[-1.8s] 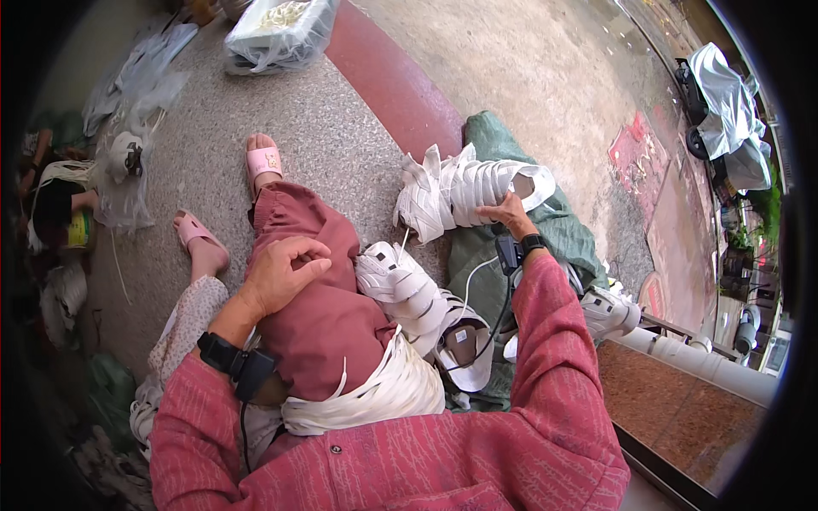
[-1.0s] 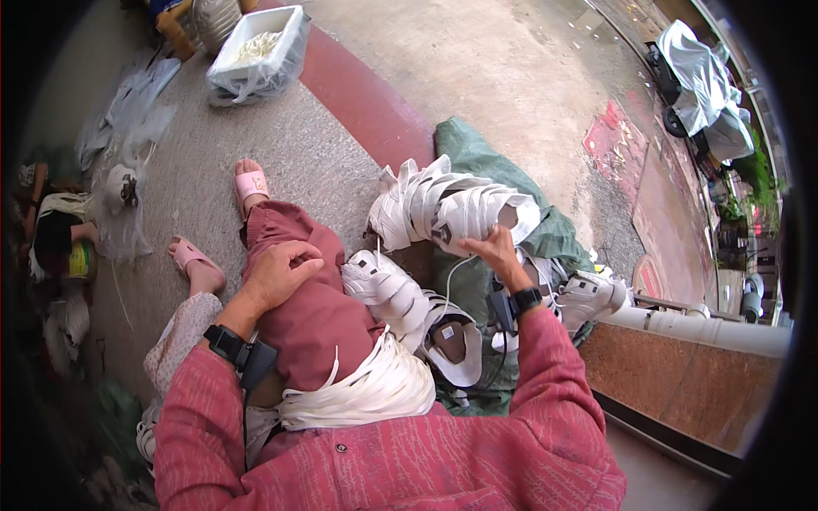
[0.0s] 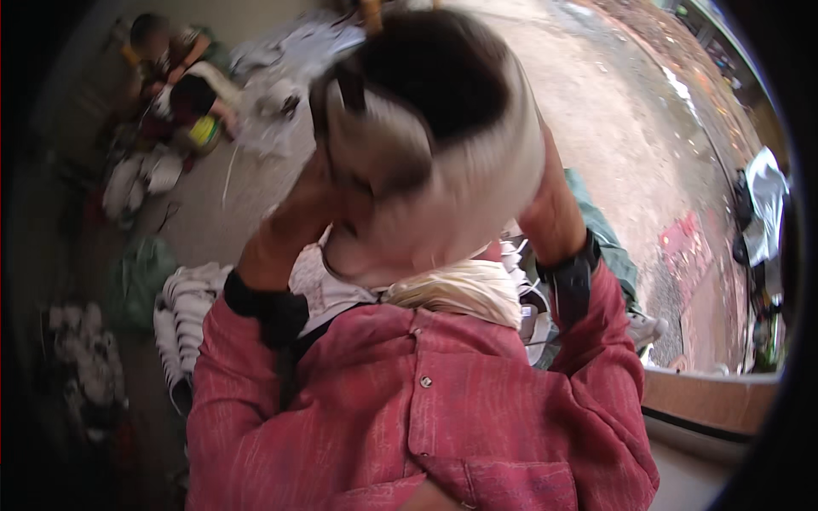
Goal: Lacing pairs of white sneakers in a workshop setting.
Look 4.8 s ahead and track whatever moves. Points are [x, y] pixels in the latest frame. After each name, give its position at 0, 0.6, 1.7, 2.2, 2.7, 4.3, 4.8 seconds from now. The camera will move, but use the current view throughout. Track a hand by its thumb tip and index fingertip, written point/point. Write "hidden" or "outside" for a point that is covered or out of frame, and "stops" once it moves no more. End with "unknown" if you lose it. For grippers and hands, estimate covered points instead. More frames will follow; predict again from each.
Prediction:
white sneaker upper: [422, 160] [363, 238] [377, 258] [367, 243] [368, 246] [354, 234] [354, 234]
single cream shoelace: hidden hidden hidden hidden hidden [458, 256] [549, 242]
left hand: [369, 212]/[392, 151] [380, 239]/[358, 214] [368, 202]/[352, 184] [379, 197]/[365, 197] [371, 217]/[354, 194] [398, 262]/[404, 244] [433, 292]/[431, 288]
right hand: [502, 104]/[451, 92] [351, 185]/[358, 163] [394, 185]/[377, 169] [393, 189]/[373, 173] [412, 221]/[403, 204] [518, 226]/[515, 244] [741, 169]/[747, 177]

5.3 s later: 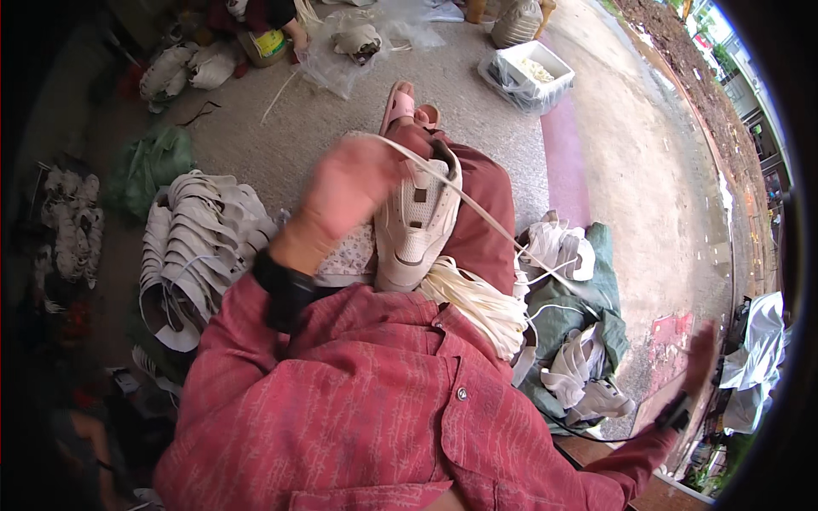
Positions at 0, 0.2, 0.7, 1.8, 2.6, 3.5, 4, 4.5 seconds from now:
bundle of cream shoelaces: [479, 304] [479, 304] [479, 304] [479, 304] [479, 304] [479, 304] [479, 304] [450, 294]
single cream shoelace: [460, 195] [427, 200] [420, 303] [404, 301] [406, 301] [410, 300] [417, 303] [415, 257]
left hand: [365, 143]/[358, 164] [202, 143]/[205, 141] [136, 201]/[144, 196] [411, 232]/[409, 224] [412, 231]/[409, 223] [339, 242]/[345, 206] [355, 297]/[369, 277] [411, 246]/[413, 240]
right hand: [709, 335]/[712, 321] [647, 294]/[642, 275] [688, 334]/[688, 316] [440, 242]/[439, 231] [436, 238]/[433, 231] [511, 309]/[518, 285] [477, 330]/[476, 301] [466, 322]/[472, 304]

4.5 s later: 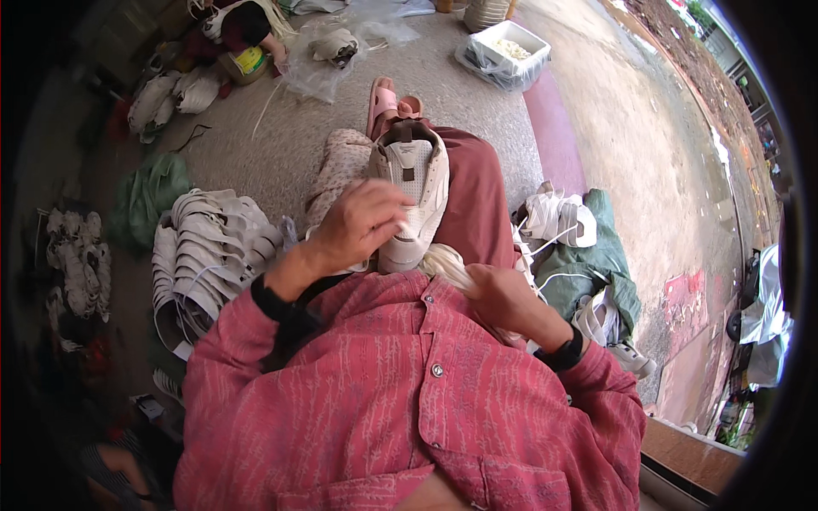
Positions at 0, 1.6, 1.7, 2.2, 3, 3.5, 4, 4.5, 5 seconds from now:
bundle of cream shoelaces: [450, 268] [499, 258] [504, 248] [518, 229] [535, 224] [528, 233] [527, 229] [518, 228] [557, 201]
single cream shoelace: [409, 235] [471, 204] stops
left hand: [403, 224]/[404, 219] [469, 248]/[460, 225] [473, 240]/[476, 219] [503, 203]/[518, 189] [536, 199]/[543, 202] [526, 201]/[528, 215] [538, 186]/[552, 188] [540, 218]/[543, 207] [580, 170]/[585, 194]
right hand: [470, 293]/[473, 275] [492, 254]/[481, 207] [514, 256]/[496, 203] [537, 232]/[511, 201] [566, 199]/[546, 189] [563, 232]/[545, 186] [559, 249]/[546, 222] [568, 221]/[548, 210] [624, 223]/[626, 204]

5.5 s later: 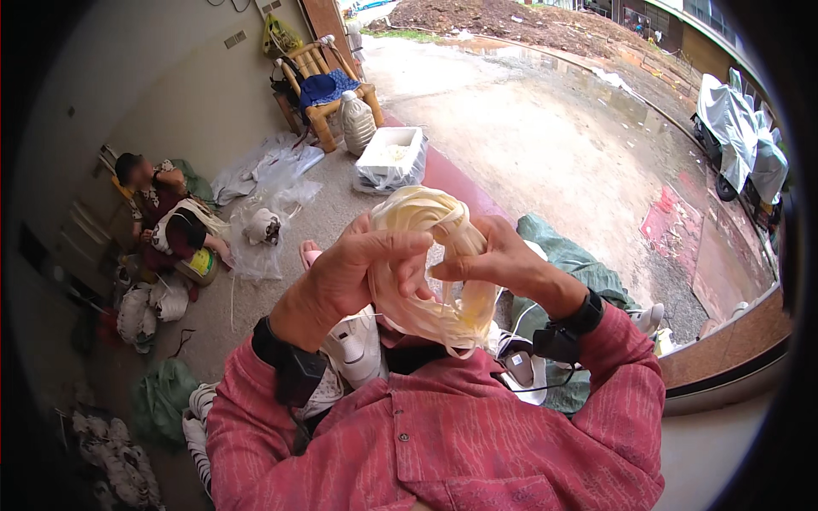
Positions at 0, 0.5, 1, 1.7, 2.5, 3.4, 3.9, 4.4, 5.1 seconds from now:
white sneaker upper: [353, 342] [353, 342] [353, 342] [311, 315] [316, 332] [334, 325] [339, 331] [333, 326] [333, 326]
bundle of cream shoelaces: [435, 255] [471, 258] [365, 359] [384, 390] stops
single cream shoelace: [402, 308] [402, 308] [402, 308] [402, 308] [402, 308] [402, 308] [402, 308] [377, 351] [358, 323]
left hand: [419, 229]/[427, 240] [360, 390]/[373, 369] [189, 448]/[190, 424] [347, 348]/[345, 324] [361, 317]/[354, 290] [350, 311]/[328, 284] [351, 321]/[324, 292] [354, 364]/[353, 354] [360, 334]/[365, 306]
right hand: [438, 275]/[428, 241] [606, 125]/[603, 116] [529, 297]/[519, 284] [440, 342]/[432, 332] [418, 377]/[406, 379] [338, 285]/[333, 277] [345, 292]/[338, 283] [392, 333]/[403, 346] [357, 309]/[359, 308]

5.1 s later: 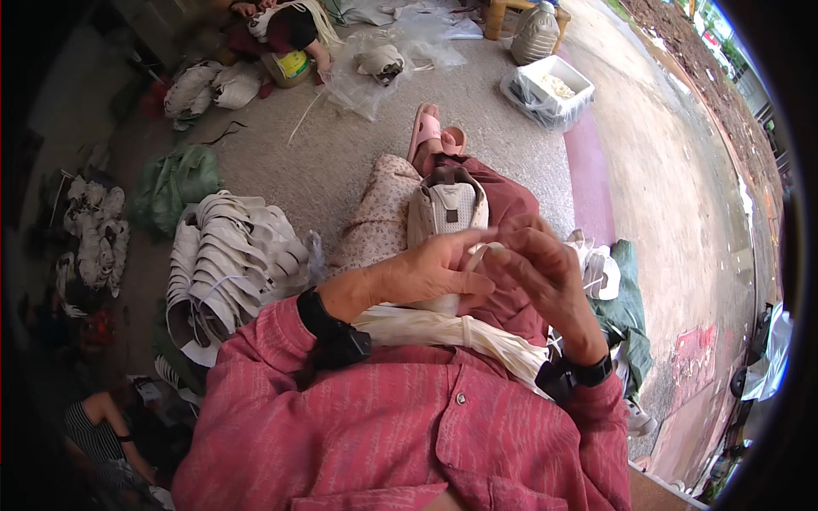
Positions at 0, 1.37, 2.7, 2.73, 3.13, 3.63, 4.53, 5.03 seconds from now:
single cream shoelace: [478, 253] [455, 311] [440, 308] [439, 307] [437, 308] [437, 309] [421, 233] [450, 247]
left hand: [489, 282]/[504, 244] [237, 204]/[245, 194] [447, 246]/[447, 242] [447, 247]/[447, 242] [447, 249]/[448, 241] [445, 258]/[443, 236] [374, 226]/[371, 225] [342, 190]/[348, 185]
right hand: [507, 250]/[504, 248] [678, 279]/[681, 265] [468, 260]/[467, 251] [468, 260]/[466, 251] [470, 257]/[464, 245] [467, 249]/[461, 241] [476, 256]/[466, 245] [541, 291]/[533, 291]

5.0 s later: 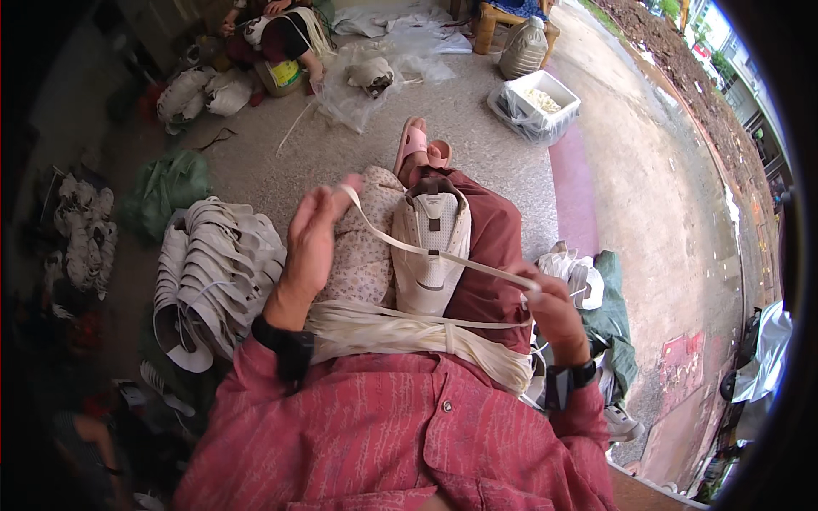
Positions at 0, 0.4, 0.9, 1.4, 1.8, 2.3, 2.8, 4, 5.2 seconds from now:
single cream shoelace: [432, 253] [431, 253] [429, 253] [433, 252] [448, 259] [450, 261] [451, 263] [456, 270] [415, 263]
left hand: [330, 199]/[335, 193] [298, 205]/[312, 192] [116, 266]/[112, 259] [193, 213]/[197, 199] [441, 241]/[444, 234] [445, 249]/[446, 245] [447, 256]/[448, 248] [451, 257]/[450, 252] [407, 257]/[410, 260]
right hand: [522, 299]/[515, 300] [687, 325]/[689, 311] [659, 311]/[650, 297] [632, 292]/[628, 288] [474, 255]/[473, 256] [462, 266]/[460, 269] [457, 263]/[460, 235] [458, 264]/[471, 253] [455, 258]/[451, 252]

